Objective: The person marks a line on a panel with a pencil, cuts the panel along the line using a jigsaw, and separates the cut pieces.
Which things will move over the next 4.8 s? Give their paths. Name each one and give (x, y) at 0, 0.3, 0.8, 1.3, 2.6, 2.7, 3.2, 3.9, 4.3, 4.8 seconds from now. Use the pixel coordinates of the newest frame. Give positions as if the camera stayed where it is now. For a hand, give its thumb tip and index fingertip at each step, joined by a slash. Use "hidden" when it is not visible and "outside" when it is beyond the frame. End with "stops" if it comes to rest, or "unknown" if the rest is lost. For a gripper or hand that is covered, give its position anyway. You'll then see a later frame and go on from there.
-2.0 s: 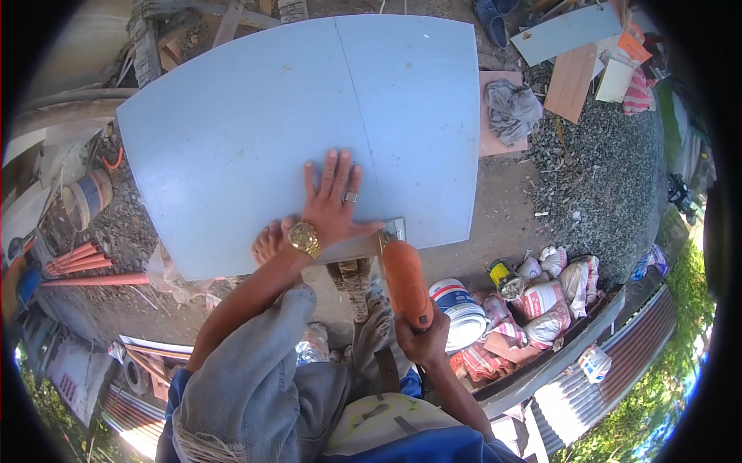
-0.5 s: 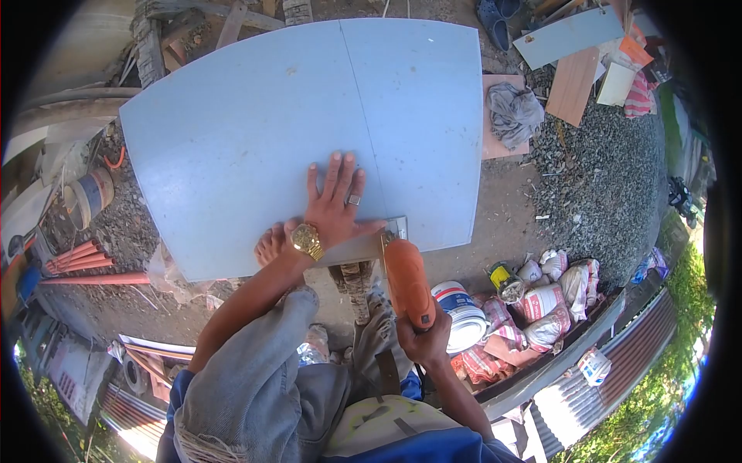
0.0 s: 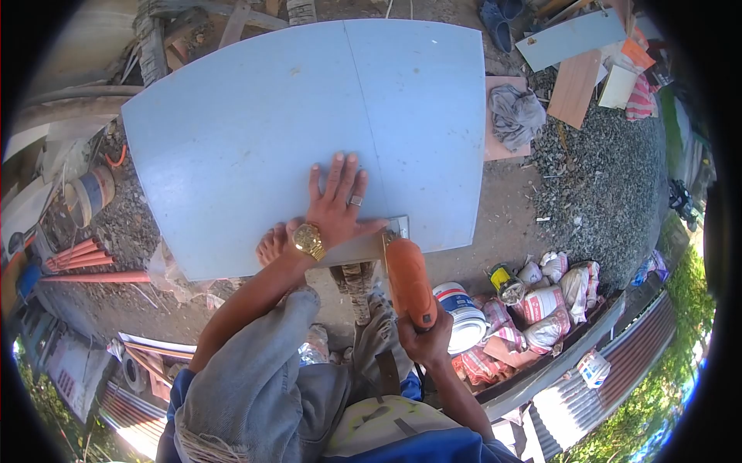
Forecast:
right hand: (403, 312)/(414, 307) (403, 313)/(413, 307) (403, 311)/(412, 304) (403, 310)/(412, 304) (402, 306)/(412, 301) (402, 306)/(413, 301) (402, 305)/(412, 300) (402, 302)/(412, 296) stops

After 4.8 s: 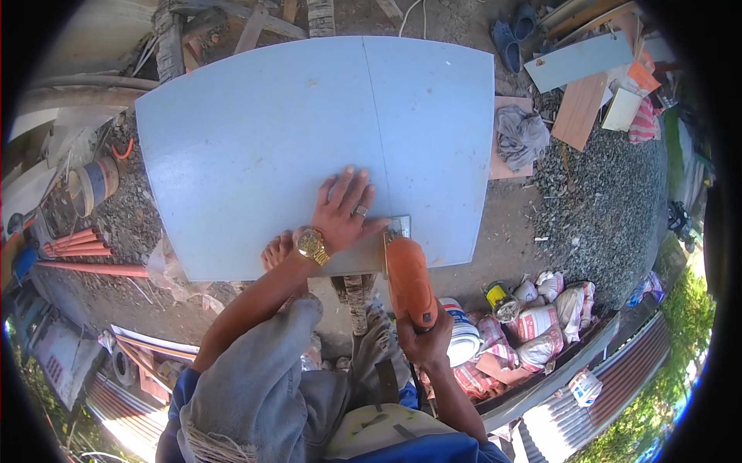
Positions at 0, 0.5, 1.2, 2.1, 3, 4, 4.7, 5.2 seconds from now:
orange jigsaw: (408, 274) (408, 274) (408, 271) (408, 269) (408, 266) (408, 263) stops
left hand: (384, 217)/(371, 183) (384, 216)/(372, 183) (384, 213)/(372, 184) (384, 211)/(371, 184) (381, 213)/(368, 144) unknown
right hand: (403, 312)/(413, 306) (402, 311)/(412, 304) (402, 309)/(412, 302) (403, 306)/(413, 300) (402, 303)/(412, 296) stops

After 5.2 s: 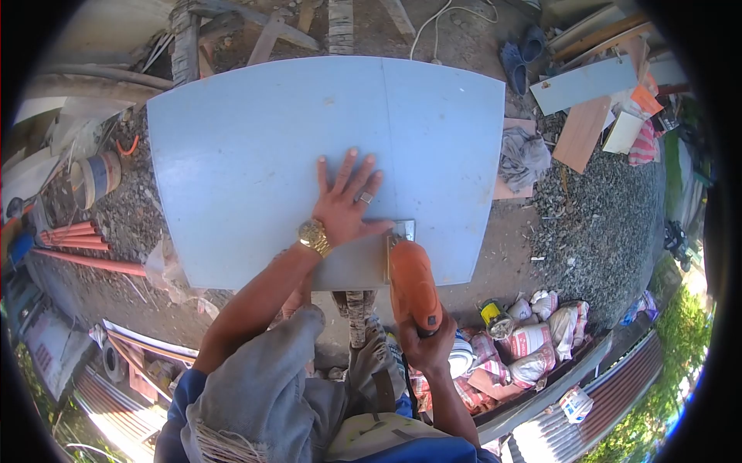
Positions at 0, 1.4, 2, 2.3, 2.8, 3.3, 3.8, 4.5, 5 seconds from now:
orange jigsaw: (413, 279) (413, 274) (413, 272) (412, 271) (413, 269) (412, 267) (412, 265) stops
right hand: (405, 316)/(415, 309) (407, 311)/(416, 305) (406, 310)/(415, 303) (407, 308)/(414, 301) (407, 306)/(414, 298) (405, 306)/(414, 297) (407, 303)/(415, 296) (408, 300)/(415, 291) (409, 298)/(415, 288)

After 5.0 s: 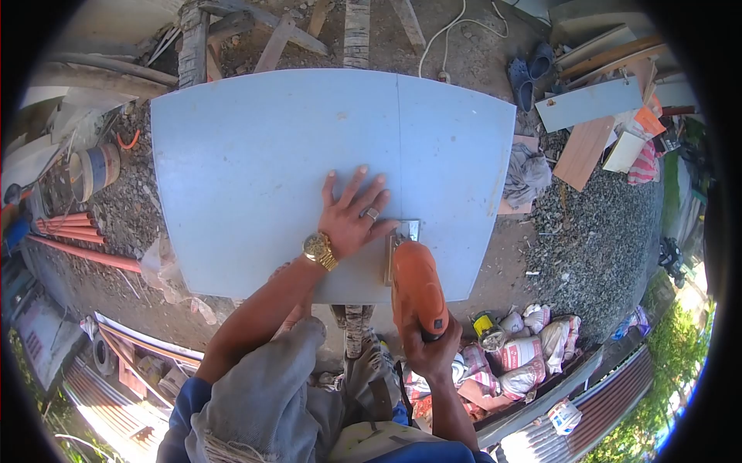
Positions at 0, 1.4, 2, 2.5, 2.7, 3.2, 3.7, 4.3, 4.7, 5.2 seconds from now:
orange jigsaw: (416, 281) (416, 275) (417, 273) (415, 271) (417, 270) (417, 268) (417, 265) (417, 266) (417, 263) (417, 259)
left hand: (392, 222)/(386, 192) (392, 216)/(382, 195) (392, 214)/(382, 194) (391, 210)/(381, 167) (393, 211)/(380, 162) (392, 210)/(378, 163) (392, 207)/(379, 163) (388, 207)/(377, 154) unknown
right hand: (412, 319)/(417, 309) (414, 309)/(419, 315) (411, 311)/(418, 302) (413, 305)/(419, 312) (411, 310)/(418, 302) (411, 307)/(418, 298) stops

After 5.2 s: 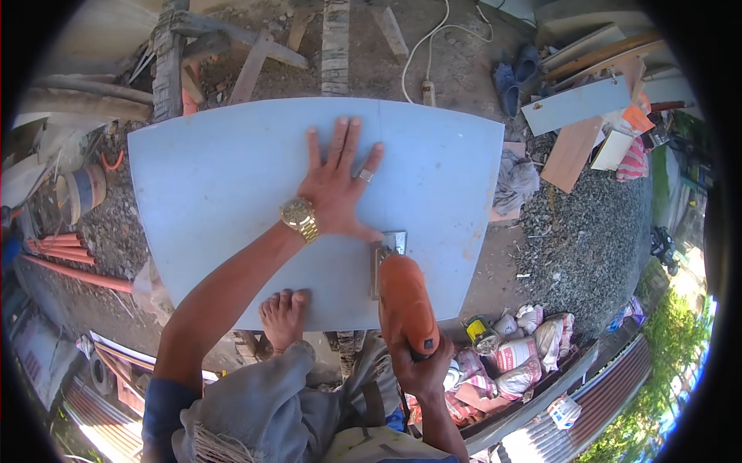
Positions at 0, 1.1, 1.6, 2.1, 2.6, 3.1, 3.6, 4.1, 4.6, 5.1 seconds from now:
orange jigsaw: (405, 294) (404, 292) (404, 289) (405, 287) (405, 286) (405, 284) (405, 284) (404, 283) stops

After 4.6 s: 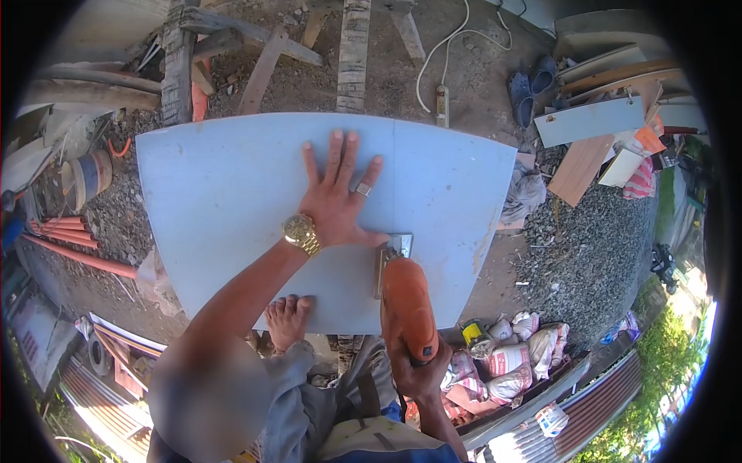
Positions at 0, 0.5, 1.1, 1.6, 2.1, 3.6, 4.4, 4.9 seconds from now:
orange jigsaw: (406, 299) (406, 297) (408, 294) (408, 292) (408, 290) (408, 285) (409, 282) (408, 272)
left hand: (380, 238)/(380, 152) (380, 237)/(381, 154) (381, 231)/(377, 158) (383, 229)/(376, 158) (382, 228)/(375, 159) (384, 221)/(373, 160) stops
right hand: (397, 342)/(406, 332) (397, 340)/(407, 331) (397, 339)/(407, 326) (400, 337)/(408, 328) (399, 334)/(407, 327) (402, 327)/(410, 323) (403, 323)/(409, 321) (398, 306)/(402, 311)

